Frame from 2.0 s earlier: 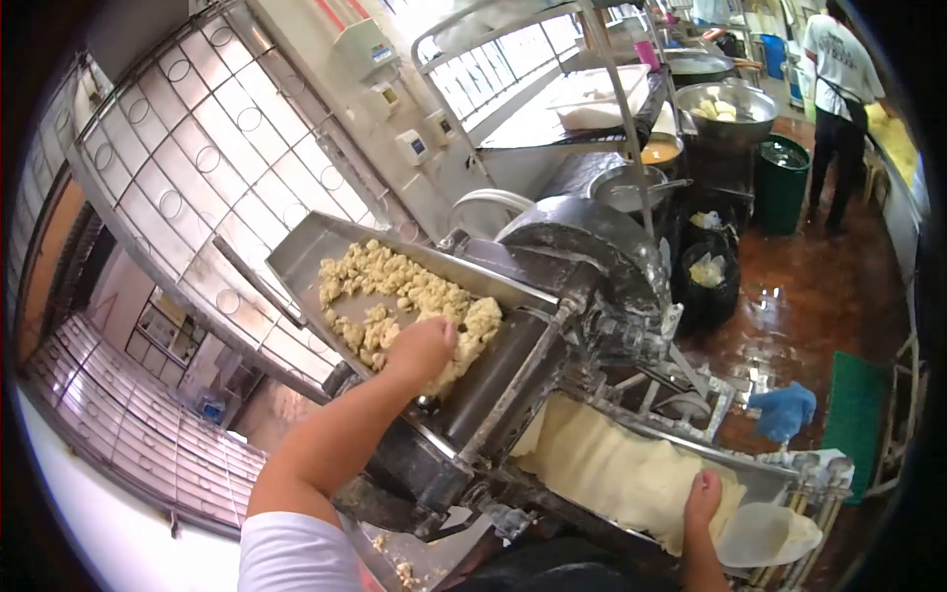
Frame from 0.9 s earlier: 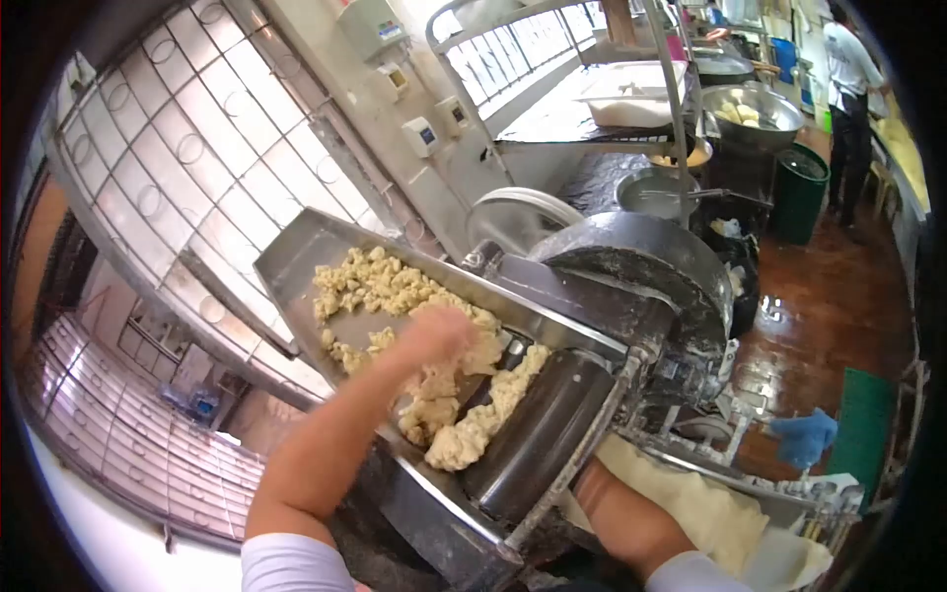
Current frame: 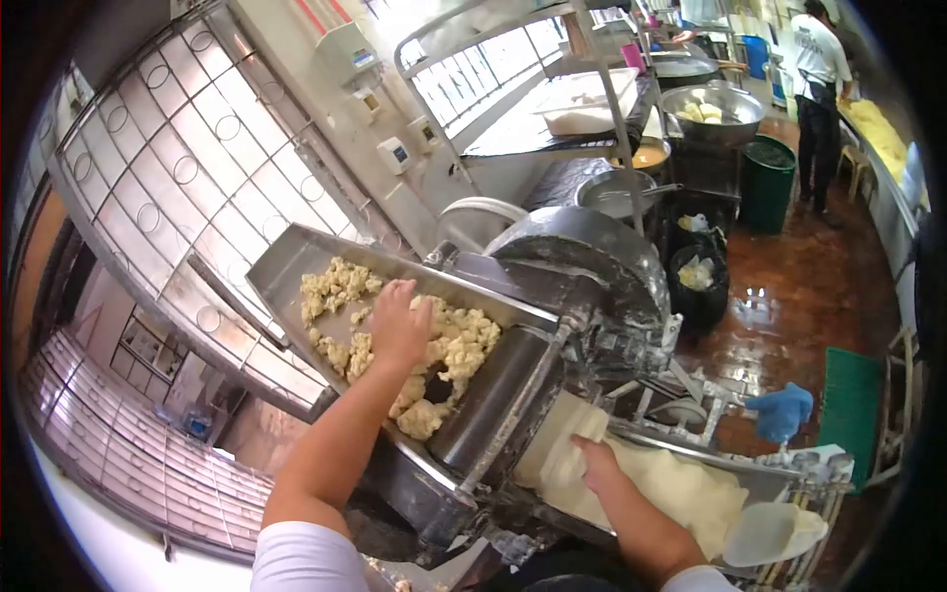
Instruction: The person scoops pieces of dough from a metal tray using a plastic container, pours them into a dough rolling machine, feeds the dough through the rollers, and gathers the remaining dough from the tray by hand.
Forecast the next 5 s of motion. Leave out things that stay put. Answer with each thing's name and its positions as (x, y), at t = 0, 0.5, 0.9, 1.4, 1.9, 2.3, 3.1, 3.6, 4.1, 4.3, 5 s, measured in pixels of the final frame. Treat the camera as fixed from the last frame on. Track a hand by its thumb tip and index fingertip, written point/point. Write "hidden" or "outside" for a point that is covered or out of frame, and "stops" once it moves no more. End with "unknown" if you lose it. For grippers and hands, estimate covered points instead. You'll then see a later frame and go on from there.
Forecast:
crumbly dough pieces: (407, 340) (406, 342) (415, 351) (427, 352) (427, 361) (446, 370) (443, 360) (449, 372) (446, 364) (452, 359) (460, 368)
flattened dough sheets: (621, 474) (609, 471) (614, 471) (587, 477) (587, 477) (587, 477) (587, 477) (587, 477) (629, 466) (614, 463) (608, 465)
left hand: (431, 299)/(407, 286) (463, 342)/(451, 349) (385, 328)/(366, 335) (408, 301)/(397, 313) (404, 287)/(403, 295) (461, 320)/(443, 310) (421, 368)/(408, 365) (463, 309)/(451, 327) (409, 298)/(404, 310) (442, 350)/(435, 361) (459, 307)/(440, 298)
right hand: (574, 433)/(573, 432) (635, 474)/(635, 464) (680, 487)/(684, 476) (466, 274)/(461, 271) (439, 311)/(441, 310) (599, 419)/(594, 420) (603, 467)/(595, 465) (534, 377)/(501, 381) (569, 400)/(544, 408) (575, 438)/(574, 434) (634, 479)/(639, 473)

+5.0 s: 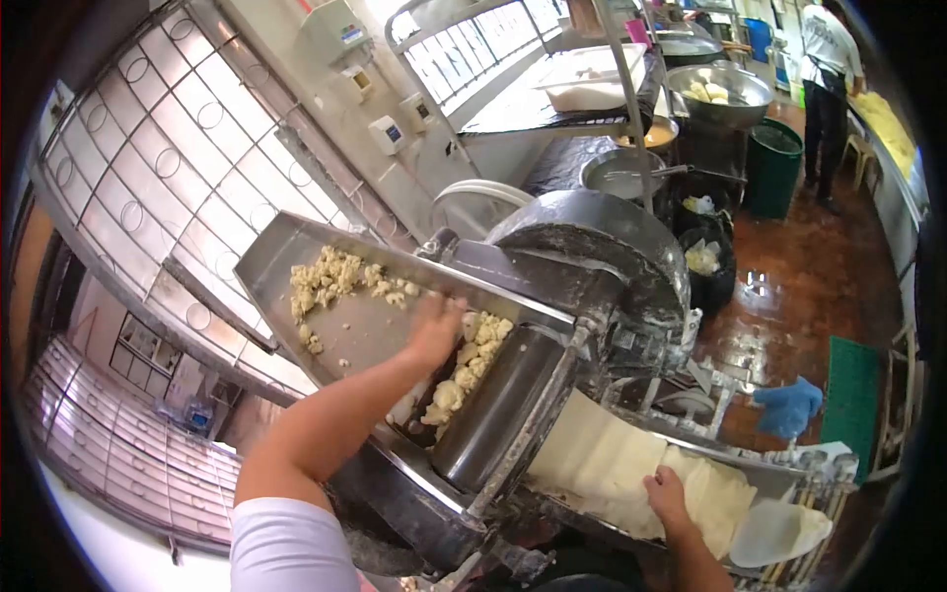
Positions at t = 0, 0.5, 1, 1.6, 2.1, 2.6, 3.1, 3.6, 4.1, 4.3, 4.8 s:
crumbly dough pieces: (462, 363) (334, 278) (334, 278) (334, 278) (334, 278) (334, 278) (334, 278) (334, 278) (343, 270) (339, 274) (354, 286)
flattened dough sheets: (618, 465) (643, 474) (648, 476) (661, 477) (655, 474) (626, 474) (624, 469) (666, 495) stops
left hand: (460, 301)/(438, 289) (494, 326)/(492, 336) (409, 371)/(379, 395) (487, 329)/(483, 334) (336, 360)/(338, 348) (360, 357)/(347, 342) (359, 354)/(346, 342) (198, 321)/(209, 322) (299, 254)/(294, 257) (316, 245)/(318, 248) (308, 240)/(320, 243)
right hand: (644, 477)/(649, 470) (544, 393)/(518, 401) (564, 370)/(528, 370) (572, 369)/(527, 366) (603, 394)/(561, 401) (613, 454)/(630, 447) (608, 456)/(614, 451) (701, 458)/(707, 449) (364, 514)/(394, 483) (364, 506)/(395, 471) (376, 511)/(404, 472)

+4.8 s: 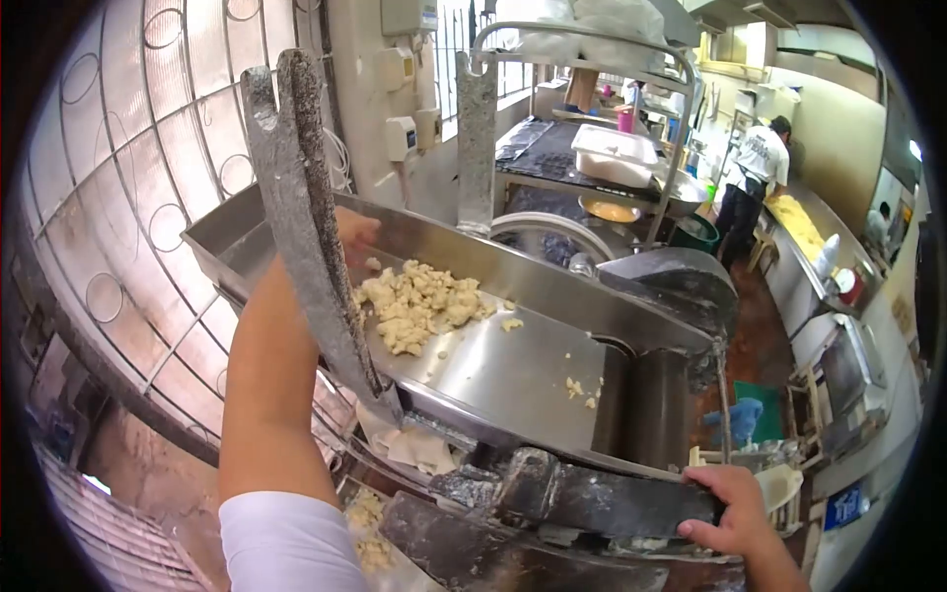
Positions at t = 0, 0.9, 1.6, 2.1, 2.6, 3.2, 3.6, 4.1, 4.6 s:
crumbly dough pieces: (417, 302) (417, 311) (490, 325) (430, 314) (470, 318) (578, 355) (669, 360) (645, 383) (609, 399)
left hand: (374, 220)/(367, 231) (322, 214)/(319, 217) (520, 297)/(469, 240) (345, 230)/(328, 265) (449, 256)/(412, 257) (487, 337)/(474, 338) (420, 270)/(396, 272) (635, 340)/(596, 333) (578, 321)/(546, 326)
right hand: (681, 530)/(694, 473) (687, 525)/(701, 473) (704, 521)/(709, 480) (713, 455)/(709, 419) (712, 449)/(705, 418) (720, 443)/(709, 415) (770, 408)/(745, 406) (627, 403)/(614, 410) (627, 398)/(611, 402)

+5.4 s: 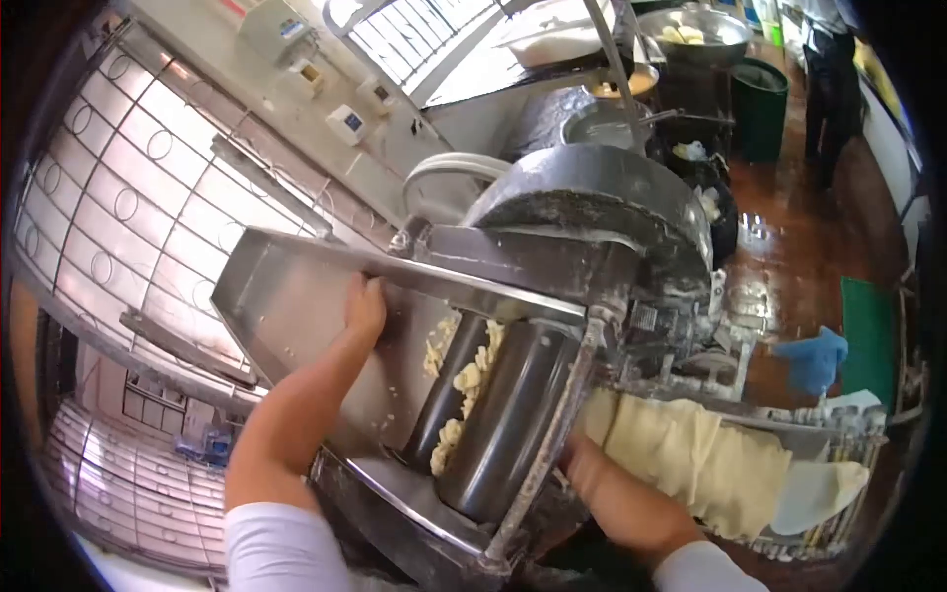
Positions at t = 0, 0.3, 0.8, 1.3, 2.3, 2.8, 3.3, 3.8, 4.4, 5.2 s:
flattened dough sheets: (681, 456) (687, 459) (689, 456) (670, 449) (662, 520) (662, 520) (662, 520) (662, 520) (662, 520) hidden
left hand: (379, 276)/(375, 276) (391, 322)/(411, 317) (245, 413)/(258, 375) (313, 566)/(306, 565) outside outside outside outside outside (385, 569)/(402, 570)
right hand: (539, 372)/(508, 376) (542, 364)/(503, 368) (569, 399)/(550, 401) (617, 434)/(616, 438) (642, 558)/(650, 559) (681, 551)/(689, 554) (698, 579)/(702, 584) (661, 566)/(666, 563) (446, 558)/(456, 547) (455, 451)/(462, 448)

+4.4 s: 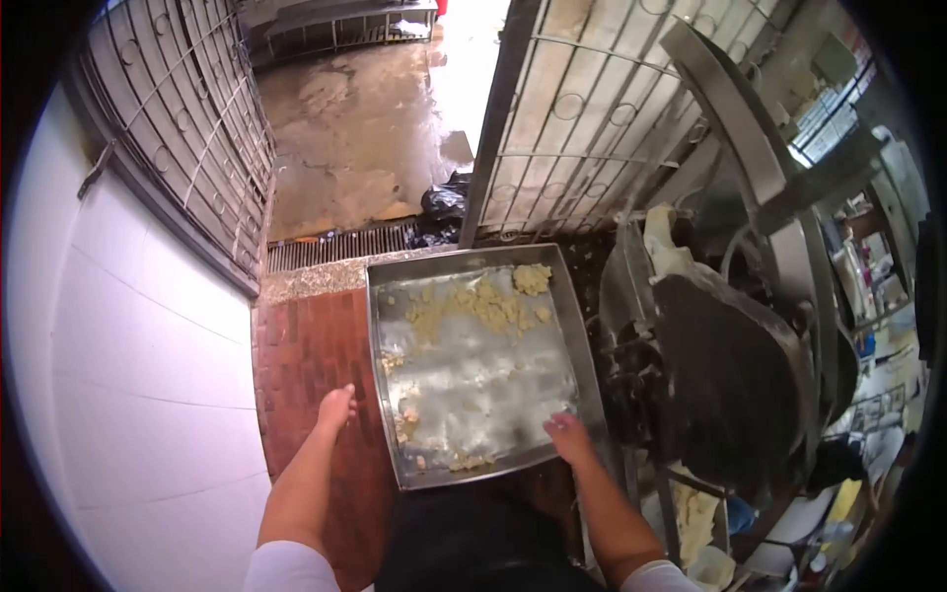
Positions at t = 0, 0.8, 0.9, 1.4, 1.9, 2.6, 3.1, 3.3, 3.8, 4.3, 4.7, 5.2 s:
square metal tray: (479, 364) (476, 360) (477, 362) (472, 356) (467, 353) (480, 351) (482, 352) (480, 345) (478, 341) (479, 340) (481, 343) (483, 350)
leftover dough crumbs: (481, 306) (481, 306) (481, 306) (469, 310) (450, 399) (466, 430) (466, 430) (466, 430) (456, 416) (453, 395) (456, 398) (465, 396)
left hand: (350, 382)/(354, 399) (355, 346)/(365, 361) (354, 350)/(363, 364) (343, 407)/(351, 403) (332, 401)/(347, 391) (369, 351)/(377, 356) (378, 363)/(391, 377) stops
right hand: (545, 424)/(553, 418) (574, 325)/(583, 329) (576, 327)/(582, 332) (591, 340)/(587, 330) (590, 330)/(587, 324) (583, 296)/(580, 314) (537, 281)/(539, 282) (449, 278)/(450, 271) (470, 372)/(467, 369) (492, 345)/(492, 329) (499, 386)/(492, 375) (509, 383)/(506, 371)

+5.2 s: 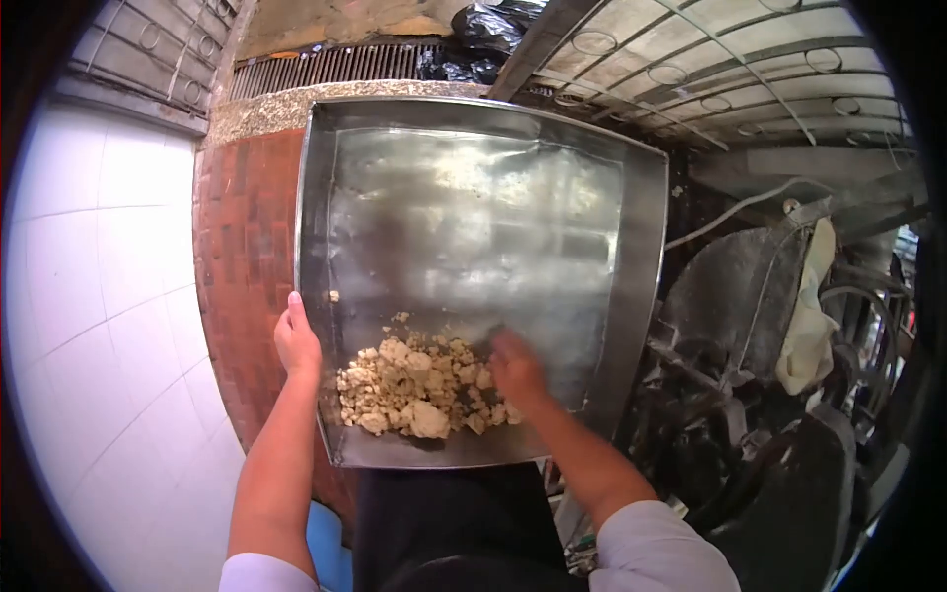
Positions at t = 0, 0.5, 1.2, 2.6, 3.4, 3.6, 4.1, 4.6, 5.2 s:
square metal tray: (473, 281) (473, 285) (465, 272) (463, 279) (474, 294) (475, 293) (472, 302) (503, 330) (503, 330)
leftover dough crumbs: (417, 386) (413, 392) (397, 393) (402, 392) (417, 387) (417, 387) (410, 395) (433, 418) (433, 418)
left hand: (293, 290)/(308, 315) (293, 292)/(308, 316) (294, 293)/(305, 317) (294, 291)/(305, 313) (293, 290)/(303, 313) (293, 289)/(303, 312) (295, 291)/(307, 313) (288, 417)/(266, 387) (529, 532)/(514, 524)
right hand: (497, 356)/(499, 331) (450, 344)/(456, 311) (432, 324)/(431, 298) (444, 325)/(456, 297) (539, 403)/(547, 404) (483, 403)/(486, 401) (469, 387)/(480, 368) (535, 562)/(540, 552) outside

